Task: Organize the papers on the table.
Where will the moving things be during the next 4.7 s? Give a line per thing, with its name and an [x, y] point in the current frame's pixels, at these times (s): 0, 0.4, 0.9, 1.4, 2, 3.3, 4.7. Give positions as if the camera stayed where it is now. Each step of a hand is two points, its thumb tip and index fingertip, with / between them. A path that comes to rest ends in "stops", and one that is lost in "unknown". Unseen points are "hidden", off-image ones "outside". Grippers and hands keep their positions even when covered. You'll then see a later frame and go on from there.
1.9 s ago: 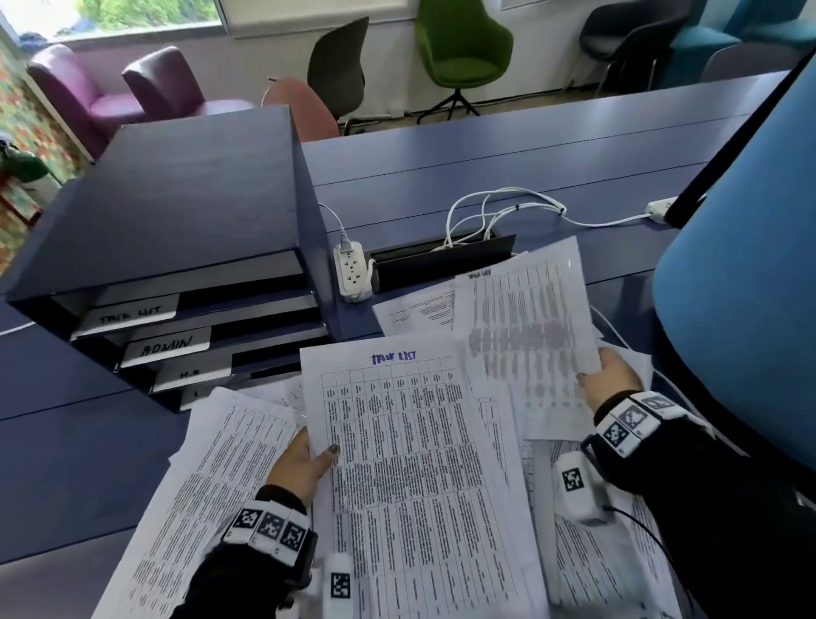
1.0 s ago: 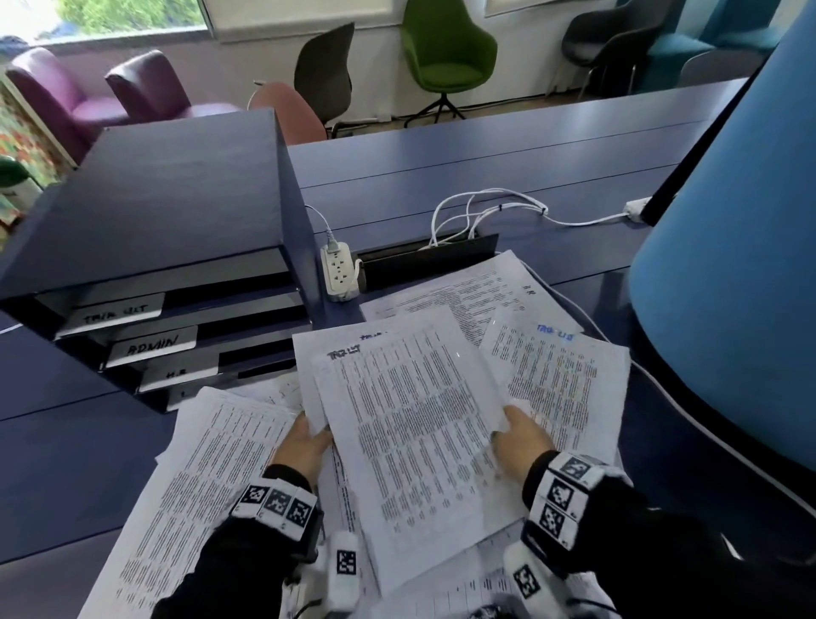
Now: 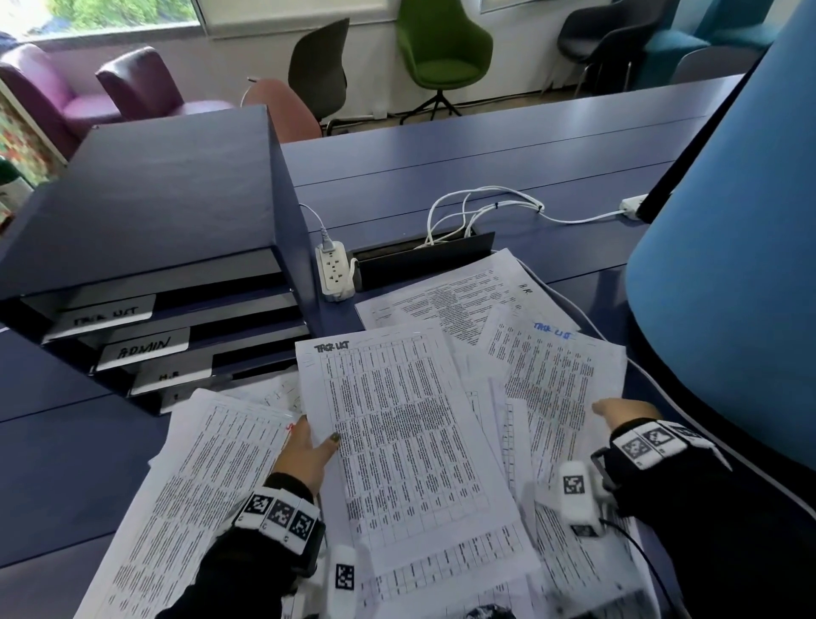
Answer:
stack of Task List papers: [411, 472] [411, 473] [413, 472] [410, 497] [434, 467] [427, 455] [308, 386]
sheet with black Task List heading: [405, 440] [406, 441] [407, 441] [384, 453] hidden hidden hidden
sheet with blue Task List heading: [555, 406] [552, 396] [559, 287] [474, 366] [433, 454] hidden hidden
H.R. sheet with wide table: [456, 301] [456, 301] [456, 301] [456, 301] [456, 301] [456, 301] [580, 270]
left hand: [339, 430]/[325, 410] [339, 432]/[325, 411] [339, 432]/[327, 411] [348, 435]/[335, 411] [362, 411]/[357, 410] [357, 431]/[362, 401] [231, 391]/[233, 364]
right hand: [589, 410]/[603, 425] [599, 379]/[607, 379] [637, 265]/[639, 265] [550, 315]/[549, 306] [499, 402]/[499, 396] [534, 325]/[528, 335] [617, 208]/[621, 205]

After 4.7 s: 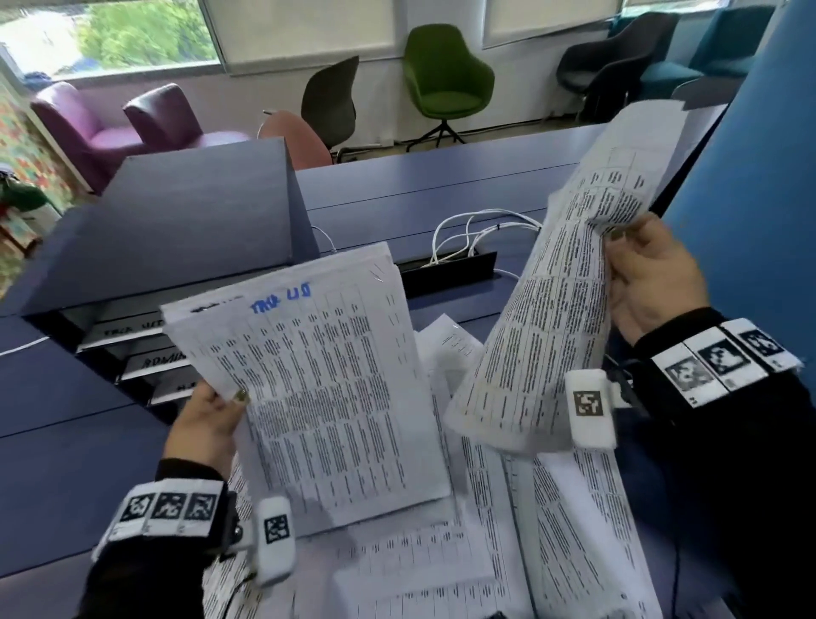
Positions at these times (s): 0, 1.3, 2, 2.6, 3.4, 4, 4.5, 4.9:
stack of Task List papers: [319, 396] [368, 474] [382, 480] [384, 480] [382, 478] [384, 476] [323, 433] [345, 435]
H.R. sheet with wide table: [567, 281] [474, 461] [472, 457] [472, 457] [472, 457] [472, 457] hidden hidden
sheet with red Admin heading: [449, 351] [449, 351] [449, 351] [452, 333] [497, 335] [553, 252] [510, 326] [468, 437]
left hand: [246, 399]/[250, 373] [298, 446]/[299, 430] [314, 445]/[299, 436] [317, 446]/[314, 436] [319, 446]/[315, 436] [318, 443]/[309, 434] [273, 430]/[265, 398] [275, 424]/[278, 392]
right hand: [605, 228]/[608, 225] [473, 421]/[492, 428] [518, 407]/[515, 411] [493, 392]/[513, 401] [559, 364]/[569, 372] [614, 213]/[601, 218] [594, 245]/[586, 246] [489, 419]/[491, 390]

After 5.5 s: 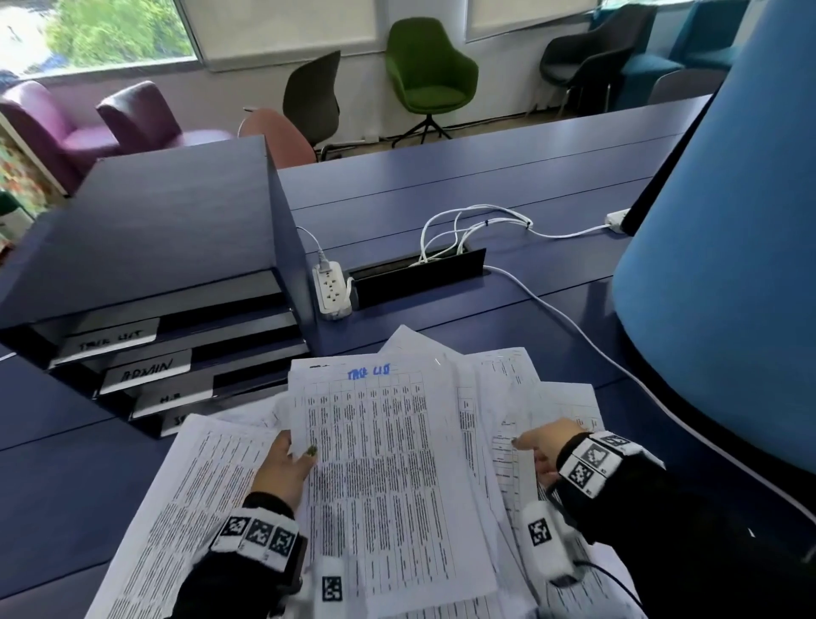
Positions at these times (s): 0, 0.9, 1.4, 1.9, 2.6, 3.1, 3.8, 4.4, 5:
stack of Task List papers: [385, 479] [384, 475] [386, 476] [382, 472] [374, 444] [383, 465] [384, 454] [387, 484] [391, 482]
H.R. sheet with landscape table: [513, 415] [522, 407] [567, 292] [558, 294] [481, 408] [492, 423] [493, 476] [485, 494] [485, 494]
right hand: [510, 452]/[529, 457] [531, 352]/[529, 355] [678, 231]/[665, 227] [680, 275]/[681, 273] [510, 501]/[517, 466] [509, 451]/[512, 441] [488, 509]/[501, 512] [511, 407]/[509, 409] [491, 392]/[500, 391]

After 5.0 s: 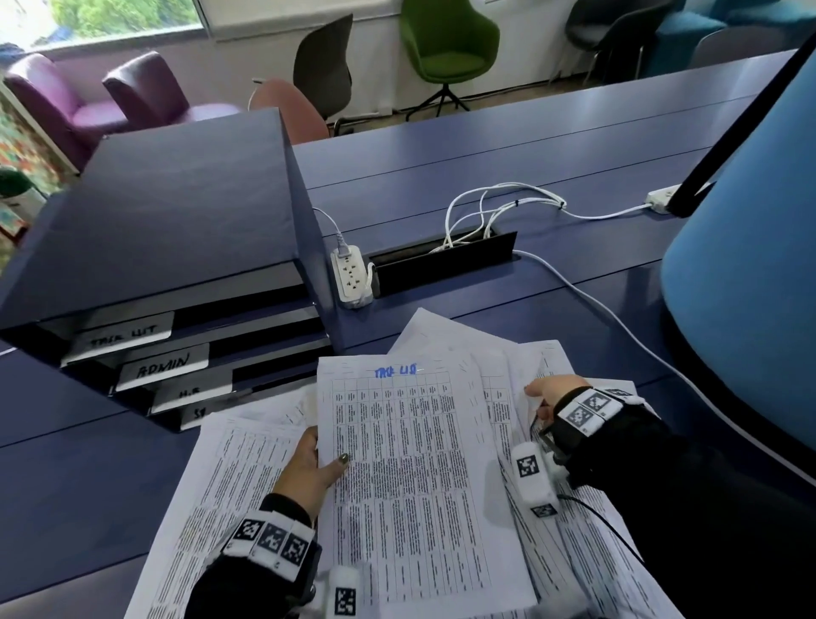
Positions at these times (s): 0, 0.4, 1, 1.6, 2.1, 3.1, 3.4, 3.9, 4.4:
stack of Task List papers: [418, 482] [417, 480] [409, 478] [398, 482] [391, 477] [375, 480] [374, 480] [315, 386] [353, 384]
H.R. sheet with blank sheet behind: [446, 340] [450, 341] [472, 331] [497, 304] [599, 253] [556, 480] [554, 484] [543, 492] [511, 492]
left hand: [348, 458]/[334, 425] [348, 456]/[337, 425] [338, 456]/[325, 424] [327, 461]/[313, 434] [317, 462]/[298, 436] [309, 473]/[291, 450] [305, 472]/[288, 446] [237, 381]/[220, 353] [263, 374]/[249, 349]
right hand: [524, 389]/[535, 389] [519, 388]/[530, 386] [514, 368]/[515, 378] [560, 245]/[553, 251] [727, 147]/[725, 140] [589, 386]/[594, 379] [607, 430]/[610, 424] [585, 424]/[580, 421] [531, 415]/[515, 410]

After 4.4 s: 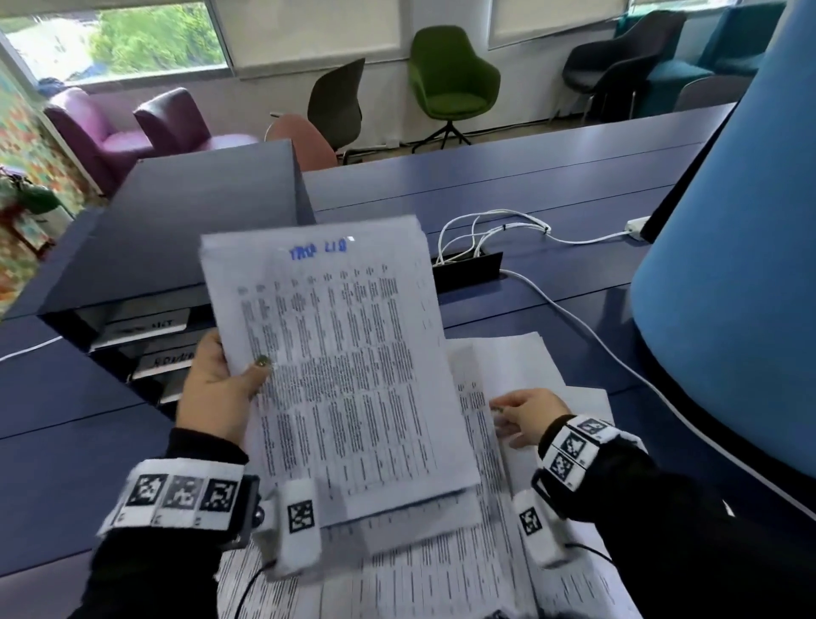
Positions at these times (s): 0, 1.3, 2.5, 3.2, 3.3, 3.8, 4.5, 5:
stack of Task List papers: [342, 373] [384, 479] [354, 439] [319, 422] [321, 415] [337, 361] [392, 396] [386, 482]
H.R. sheet with blank back: hidden [532, 369] [545, 282] [504, 438] [501, 437] [509, 438] [507, 483] [476, 462]
left hand: [264, 361]/[254, 335] [314, 462]/[301, 436] [286, 428]/[277, 405] [257, 407]/[249, 385] [260, 400]/[253, 376] [258, 342]/[250, 310] [314, 374]/[316, 343] [321, 459]/[305, 435]
right hand: [508, 416]/[493, 412] [581, 336]/[574, 327] [634, 291]/[620, 283] [576, 438]/[556, 430] [560, 425]/[553, 423] [555, 446]/[536, 414] [501, 471]/[483, 460] [605, 444]/[636, 408]

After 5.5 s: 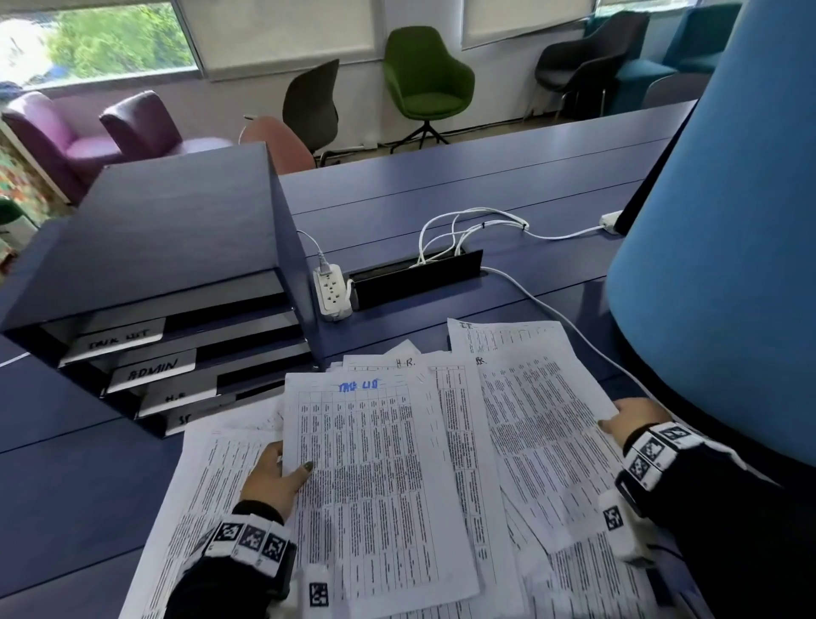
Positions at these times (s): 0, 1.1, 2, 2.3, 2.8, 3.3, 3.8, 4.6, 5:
stack of Task List papers: [376, 485] [336, 434] [324, 409] [323, 410] [320, 406] [342, 423] [370, 485] [357, 489] [350, 492]
printed H.R. table sheet: [548, 434] [488, 415] [465, 442] [465, 442] [465, 442] hidden hidden hidden hidden
printed IT sheet: [513, 340] [513, 340] [531, 396] [527, 380] [549, 250] [472, 439] [470, 440] [470, 440] hidden
sheet with black H.R. heading: hidden hidden [582, 520] [582, 520] [582, 520] [582, 520] [573, 471] [569, 348] [508, 461]
left hand: [311, 465]/[293, 449] [267, 404]/[272, 384] [248, 390]/[251, 364] [250, 387]/[252, 361] [248, 388]/[248, 360] [266, 409]/[270, 383] [299, 465]/[286, 440] [284, 471]/[277, 446] [279, 483]/[284, 459]
right hand: [599, 416]/[608, 415] [548, 409]/[540, 398] [574, 430]/[599, 441] [588, 370]/[591, 364] [640, 267]/[629, 262] [514, 430]/[513, 445] [570, 455]/[606, 457] [616, 295]/[614, 284] [522, 408]/[517, 399]

